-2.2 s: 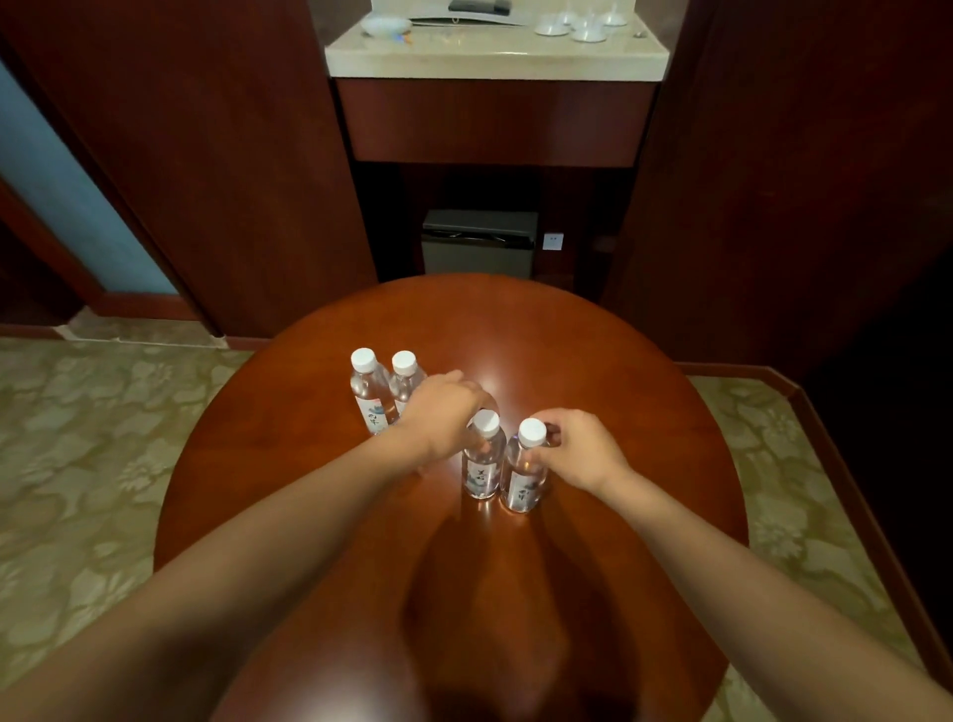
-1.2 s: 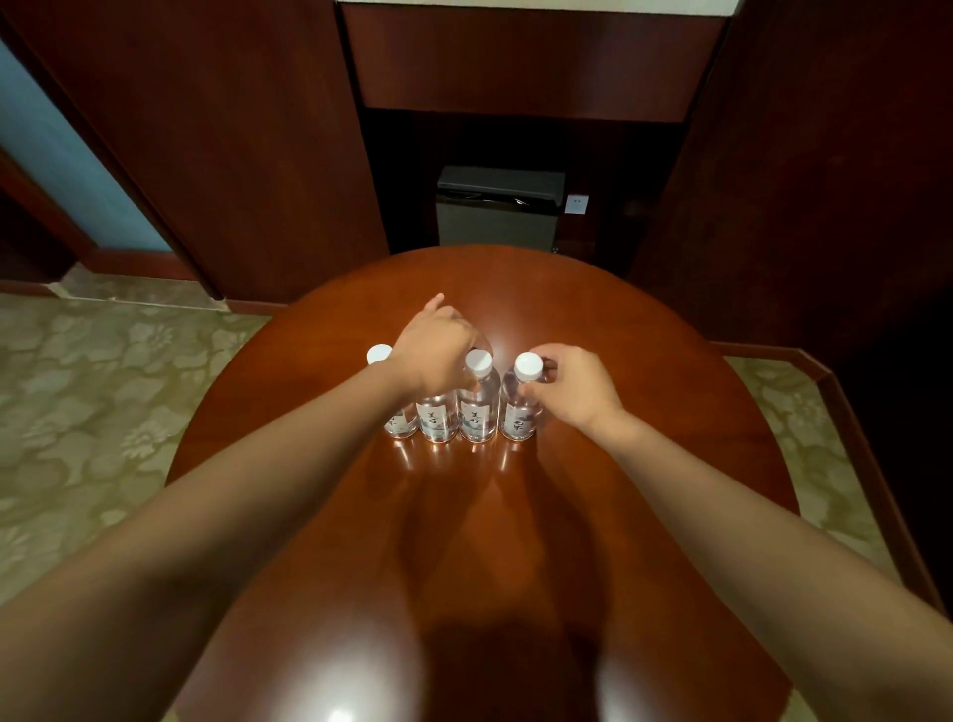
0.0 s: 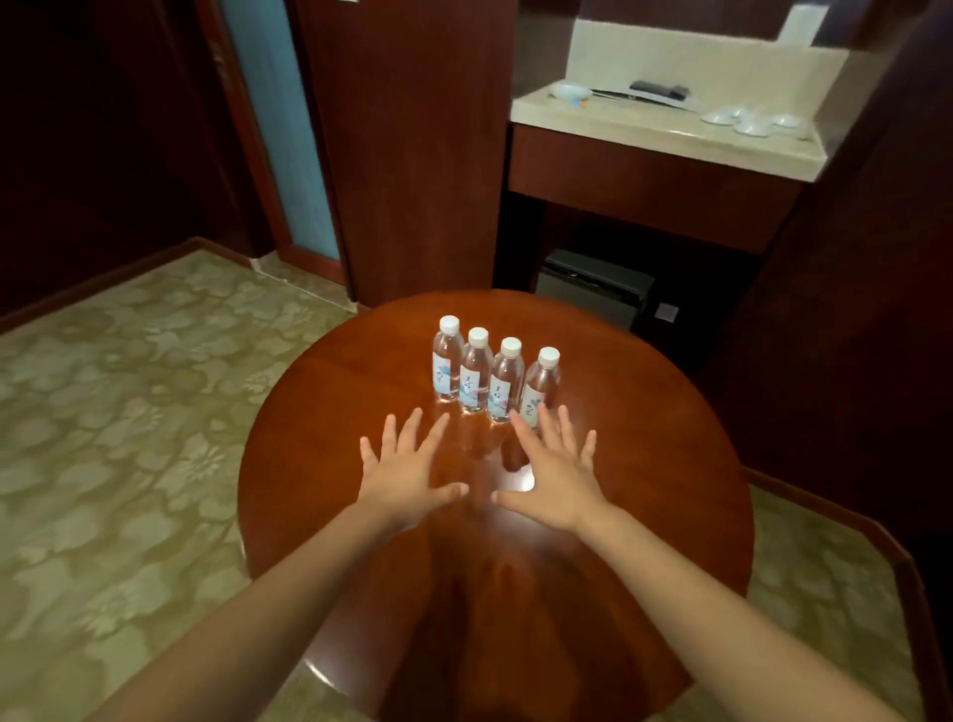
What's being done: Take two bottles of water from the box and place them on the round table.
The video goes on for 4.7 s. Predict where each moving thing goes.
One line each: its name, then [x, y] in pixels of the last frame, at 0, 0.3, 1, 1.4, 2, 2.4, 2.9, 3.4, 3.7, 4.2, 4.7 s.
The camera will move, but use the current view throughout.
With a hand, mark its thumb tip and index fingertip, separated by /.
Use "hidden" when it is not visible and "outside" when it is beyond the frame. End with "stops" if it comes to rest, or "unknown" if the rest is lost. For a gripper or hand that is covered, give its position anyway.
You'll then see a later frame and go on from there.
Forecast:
left hand: [471, 477]/[443, 407] [393, 565]/[342, 484] outside unknown
right hand: [490, 489]/[513, 405] [424, 565]/[428, 462] outside unknown

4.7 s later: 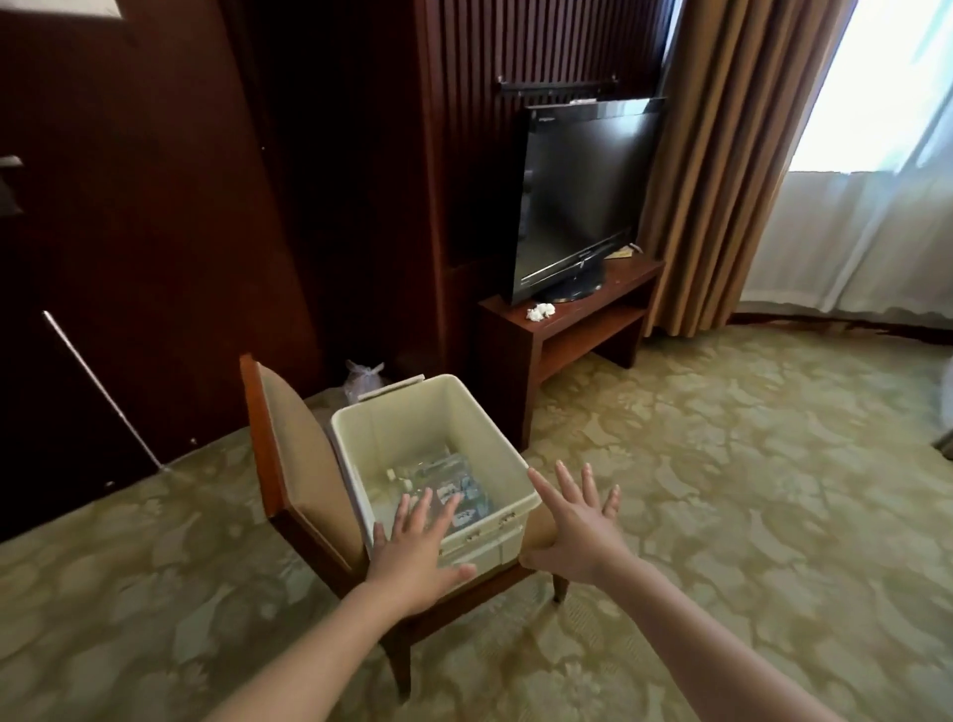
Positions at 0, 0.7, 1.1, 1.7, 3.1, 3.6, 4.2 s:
clear water bottle with blue-patterned label: hidden [477, 542] [477, 542] [477, 542] [477, 537] [474, 522] [473, 521]
left hand: [476, 561]/[455, 487] [450, 470]/[410, 450] [453, 492]/[414, 483] [449, 515]/[410, 525] [454, 535]/[440, 539] [465, 515]/[451, 513] [464, 509]/[450, 515]
right hand: [521, 554]/[529, 461] [470, 445]/[442, 406] [462, 470]/[432, 441] [450, 497]/[415, 489] [441, 498]/[425, 509] [451, 494]/[439, 499] [456, 492]/[442, 495]

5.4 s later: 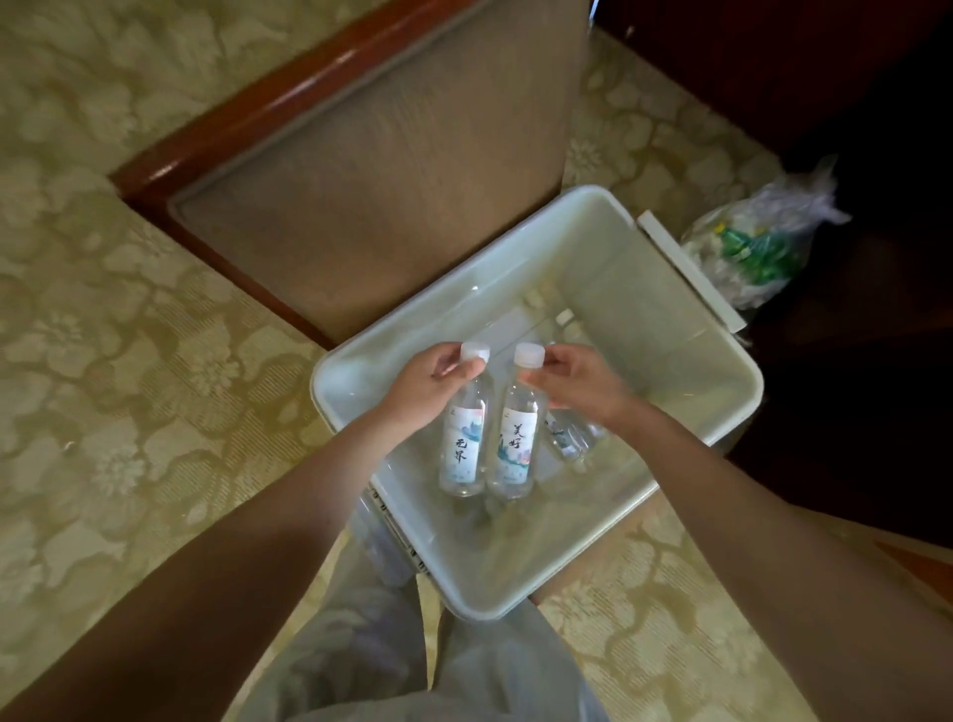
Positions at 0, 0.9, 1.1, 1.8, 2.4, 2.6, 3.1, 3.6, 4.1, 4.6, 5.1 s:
clear water bottle with blue-patterned label: [465, 424] outside outside outside outside outside outside outside outside outside outside
clear water bottle with floral label: [518, 424] [57, 632] outside outside outside outside outside outside outside outside outside
left hand: [481, 363]/[481, 359] outside outside unknown
right hand: [517, 373]/[520, 364] outside outside outside outside outside outside outside outside outside outside

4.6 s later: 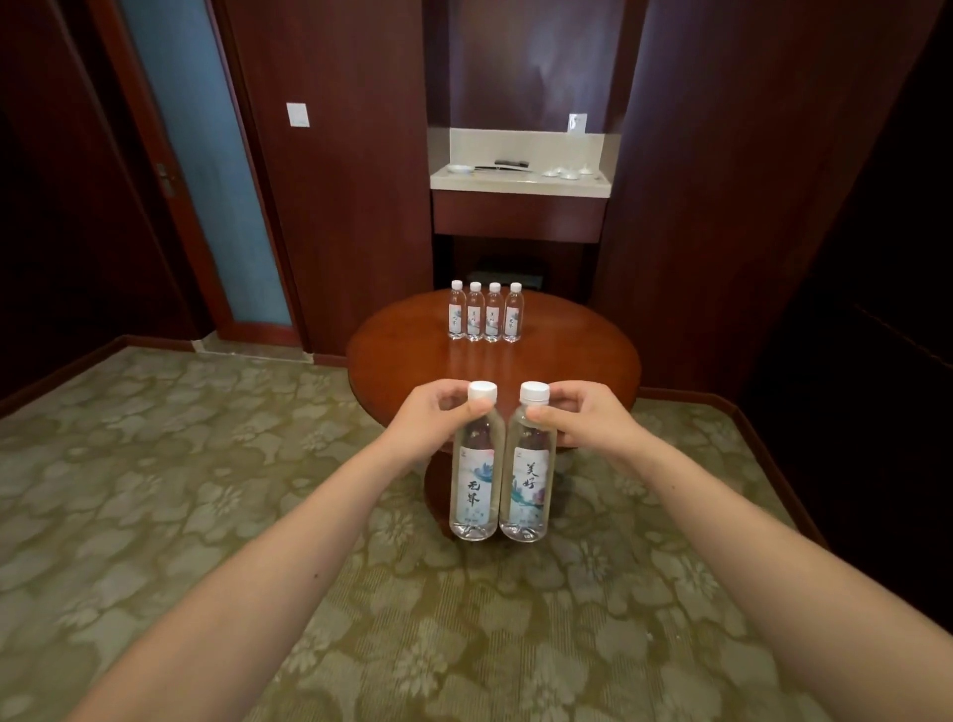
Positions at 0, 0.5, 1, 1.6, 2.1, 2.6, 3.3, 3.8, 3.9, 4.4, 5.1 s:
clear water bottle with blue-patterned label: [476, 464] [464, 345] [457, 324] [454, 324] [455, 326] [453, 322] [453, 316] [453, 317] [453, 317] [453, 317] hidden
clear water bottle with floral label: [527, 466] [497, 336] [482, 313] [471, 311] [471, 314] [471, 313] [470, 309] [471, 310] [471, 310] [471, 310] hidden
left hand: [490, 399]/[490, 390] [473, 304]/[473, 298] [462, 296]/[461, 290] [454, 305]/[453, 299] [459, 308]/[459, 301] [455, 305]/[457, 296] [453, 301]/[457, 291] [452, 299]/[451, 281] [451, 298]/[448, 279] [439, 332]/[416, 298] [265, 458]/[174, 433]
right hand: [524, 413]/[524, 399] [492, 307]/[492, 298] [480, 298]/[479, 288] [472, 305]/[474, 293] [470, 308]/[472, 296] [472, 306]/[474, 297] [472, 302]/[473, 293] [475, 296]/[481, 287] [475, 297]/[483, 285] [447, 334]/[451, 299] [289, 447]/[229, 393]

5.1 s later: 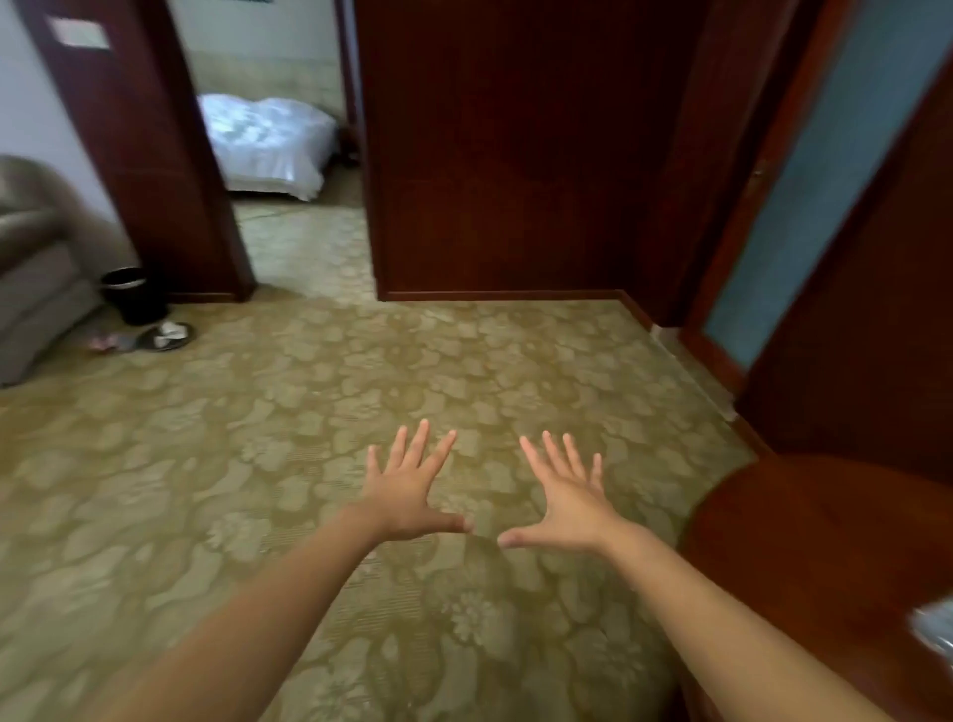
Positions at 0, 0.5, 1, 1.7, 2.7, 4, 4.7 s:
left hand: [474, 524]/[453, 429] [93, 511]/[52, 436] outside outside unknown
right hand: [495, 543]/[523, 434] [145, 510]/[171, 404] outside outside unknown

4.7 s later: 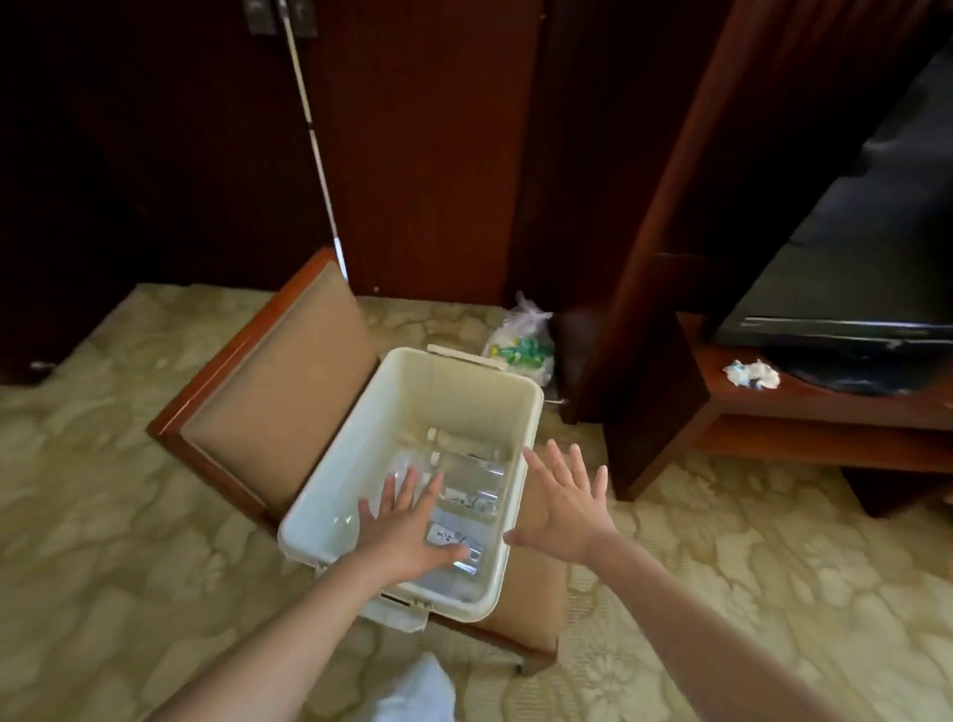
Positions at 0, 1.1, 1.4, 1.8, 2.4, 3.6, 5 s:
clear water bottle with floral label: [451, 542] [451, 542] [451, 542] [451, 542] [446, 542] [445, 511] [446, 515]
clear water bottle with floral label: [462, 502] [462, 502] [462, 502] [462, 502] [463, 500] [457, 483] [469, 483]
left hand: [470, 551]/[437, 469] [449, 478]/[390, 473] [449, 498]/[391, 507] [441, 512]/[391, 516] [442, 528]/[400, 514] [449, 506]/[408, 484] [448, 497]/[404, 495]
right hand: [503, 532]/[527, 441] [461, 454]/[428, 413] [454, 472]/[418, 447] [442, 494]/[408, 480] [446, 502]/[415, 484] [453, 484]/[422, 465] [457, 482]/[423, 473]

